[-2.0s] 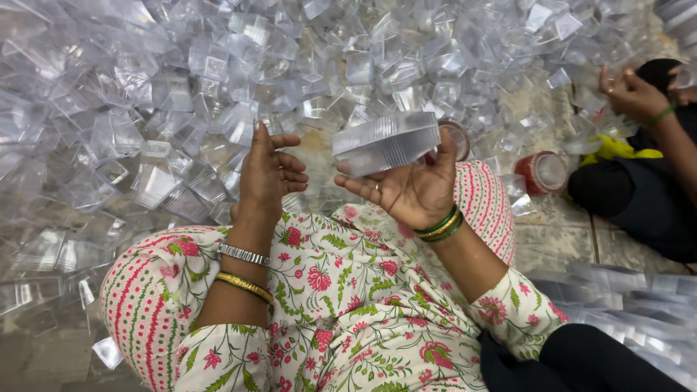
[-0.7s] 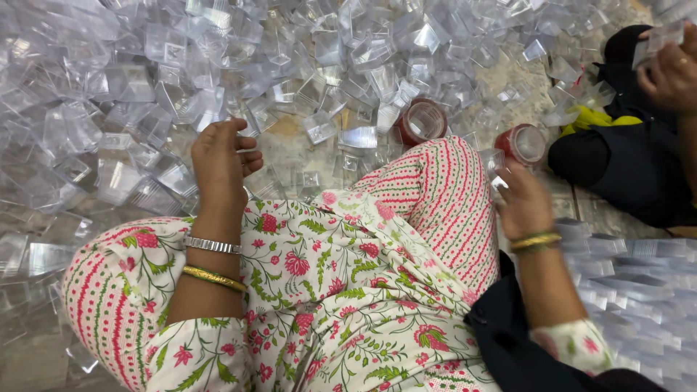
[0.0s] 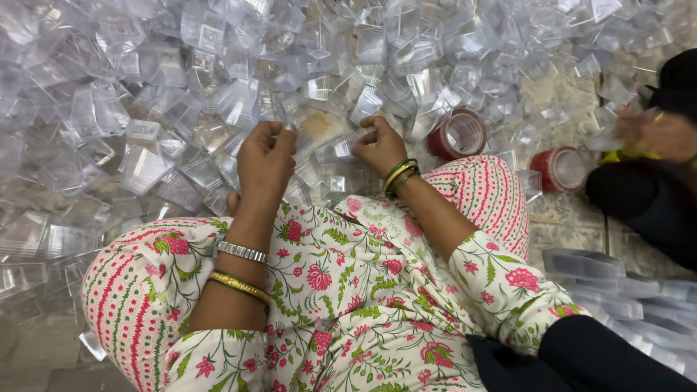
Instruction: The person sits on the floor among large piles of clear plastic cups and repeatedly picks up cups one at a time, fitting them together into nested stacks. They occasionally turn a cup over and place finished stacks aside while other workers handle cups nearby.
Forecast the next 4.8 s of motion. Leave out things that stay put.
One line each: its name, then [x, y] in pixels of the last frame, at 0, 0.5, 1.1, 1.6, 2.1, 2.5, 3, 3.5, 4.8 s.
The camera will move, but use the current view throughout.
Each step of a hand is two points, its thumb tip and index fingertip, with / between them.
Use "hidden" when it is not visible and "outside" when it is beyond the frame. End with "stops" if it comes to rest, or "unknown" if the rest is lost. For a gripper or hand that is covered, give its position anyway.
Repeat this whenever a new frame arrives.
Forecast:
stack of nested clear plastic cups: [347, 146] [330, 142] [328, 138] [326, 141] [326, 143] [259, 119] [248, 135] [303, 133] [317, 145]
left hand: [291, 129]/[290, 132] [334, 164]/[321, 128] [335, 157]/[311, 133] [335, 159]/[327, 126] [336, 161]/[327, 127] [278, 112]/[251, 114] [265, 106]/[263, 122] [316, 150]/[291, 129] [328, 152]/[319, 123]
right hand: [353, 151]/[363, 125] [345, 148]/[347, 123] [350, 138]/[348, 115] [351, 140]/[347, 117] [355, 141]/[349, 119] [354, 137]/[348, 123] [308, 133]/[308, 114] [338, 132]/[330, 119] [357, 146]/[347, 137]

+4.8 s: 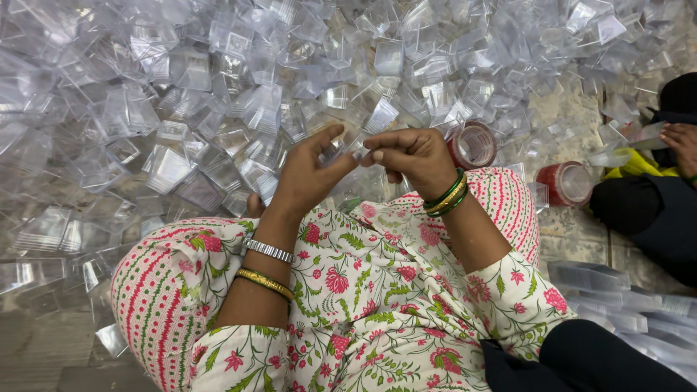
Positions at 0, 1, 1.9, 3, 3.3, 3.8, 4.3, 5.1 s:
stack of nested clear plastic cups: [344, 150] [321, 154] [344, 148] [350, 156] [352, 155] [355, 157] [356, 157] [331, 146]
left hand: [350, 158]/[340, 130] [342, 145]/[324, 133] [343, 155]/[330, 143] [355, 169]/[353, 137] [356, 169]/[358, 142] [362, 172]/[358, 135] [365, 171]/[352, 144] [341, 150]/[333, 124]
right hand: [378, 154]/[369, 145] [484, 139]/[489, 131] [378, 151]/[370, 143] [378, 162]/[373, 142] [379, 156]/[376, 143] [381, 155]/[373, 144] [385, 151]/[376, 143] [410, 125]/[406, 124]

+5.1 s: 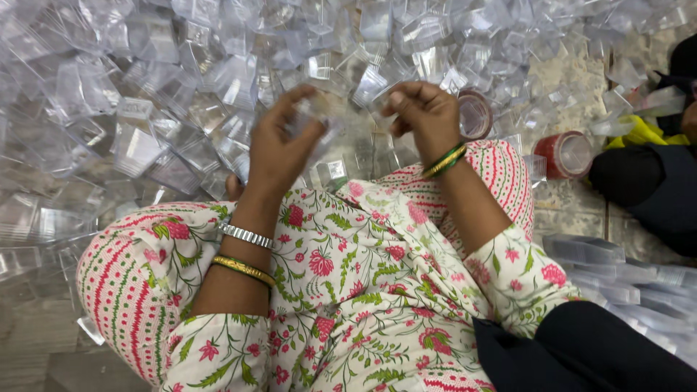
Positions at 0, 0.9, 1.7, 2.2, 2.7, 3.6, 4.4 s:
stack of nested clear plastic cups: [310, 122] [242, 98] [253, 107] [287, 122] [353, 161] [342, 158] [339, 157]
left hand: [321, 126]/[312, 97] [212, 69]/[216, 67] [226, 73]/[223, 77] [293, 102]/[290, 104] [352, 169]/[354, 128] [344, 154]/[345, 125] [350, 151]/[339, 111]
right hand: [397, 97]/[393, 96] [272, 177]/[271, 152] [262, 185]/[255, 177] [366, 126]/[354, 109] [374, 148]/[365, 138] [371, 141]/[363, 140] [367, 138]/[356, 136]

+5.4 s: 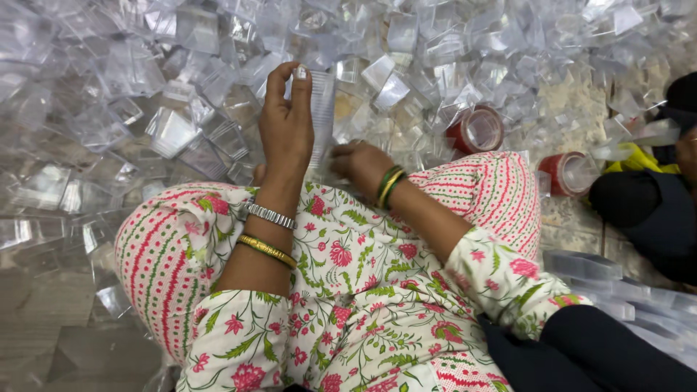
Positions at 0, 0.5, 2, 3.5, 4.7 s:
stack of nested clear plastic cups: [317, 114] [314, 108] [321, 115] [351, 150] [371, 165]
left hand: [305, 76]/[298, 69] [297, 69]/[286, 61] [309, 78]/[305, 77] [338, 105]/[341, 119] [370, 149]/[370, 162]
right hand: [341, 171]/[333, 167] [350, 188]/[345, 186] [369, 153]/[363, 146] [425, 111]/[412, 110] [423, 165]/[411, 114]

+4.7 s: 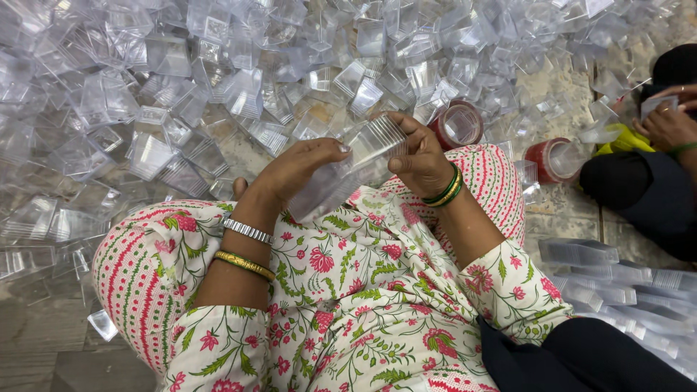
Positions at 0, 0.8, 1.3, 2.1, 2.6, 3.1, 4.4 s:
stack of nested clear plastic cups: [343, 169] [333, 177] [332, 177] [329, 180] [333, 179] [332, 181] [341, 162]
clear plastic cup: hidden [384, 136] [383, 133] [387, 130] [388, 131] [392, 129] [478, 116]
left hand: [341, 153]/[344, 166] [343, 149]/[350, 149] [343, 146]/[351, 139] [340, 150]/[342, 140] [347, 149]/[358, 129] [343, 151]/[355, 135] [334, 145]/[352, 127]
right hand: [392, 164]/[378, 116] [404, 153]/[382, 109] [409, 152]/[390, 109] [410, 146]/[396, 113] [406, 154]/[392, 110] [412, 156]/[403, 105] [464, 124]/[492, 107]

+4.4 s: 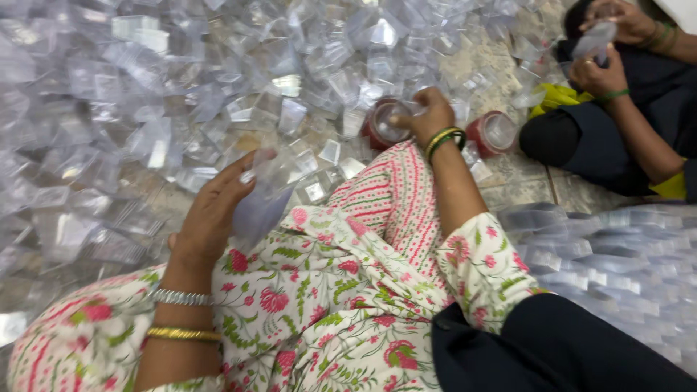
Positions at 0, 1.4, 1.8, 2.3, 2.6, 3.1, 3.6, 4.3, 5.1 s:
stack of nested clear plastic cups: [265, 198] [258, 204] [263, 210] [263, 204] [271, 211] [280, 195] [280, 201] [290, 183] [281, 194]
left hand: [251, 184]/[269, 159] [208, 156]/[265, 155] [220, 154]/[276, 164] [237, 167]/[266, 149] [262, 191]/[254, 153] [259, 189]/[258, 151] [266, 185]/[256, 151] [263, 188]/[273, 195] [207, 161]/[255, 160]
right hand: [394, 121]/[416, 99] [312, 154]/[308, 150] [301, 174]/[293, 165] [308, 167]/[296, 133] [303, 220]/[272, 168] [318, 204]/[299, 151] [310, 216]/[292, 157] [328, 184]/[315, 127] [316, 202]/[296, 143]

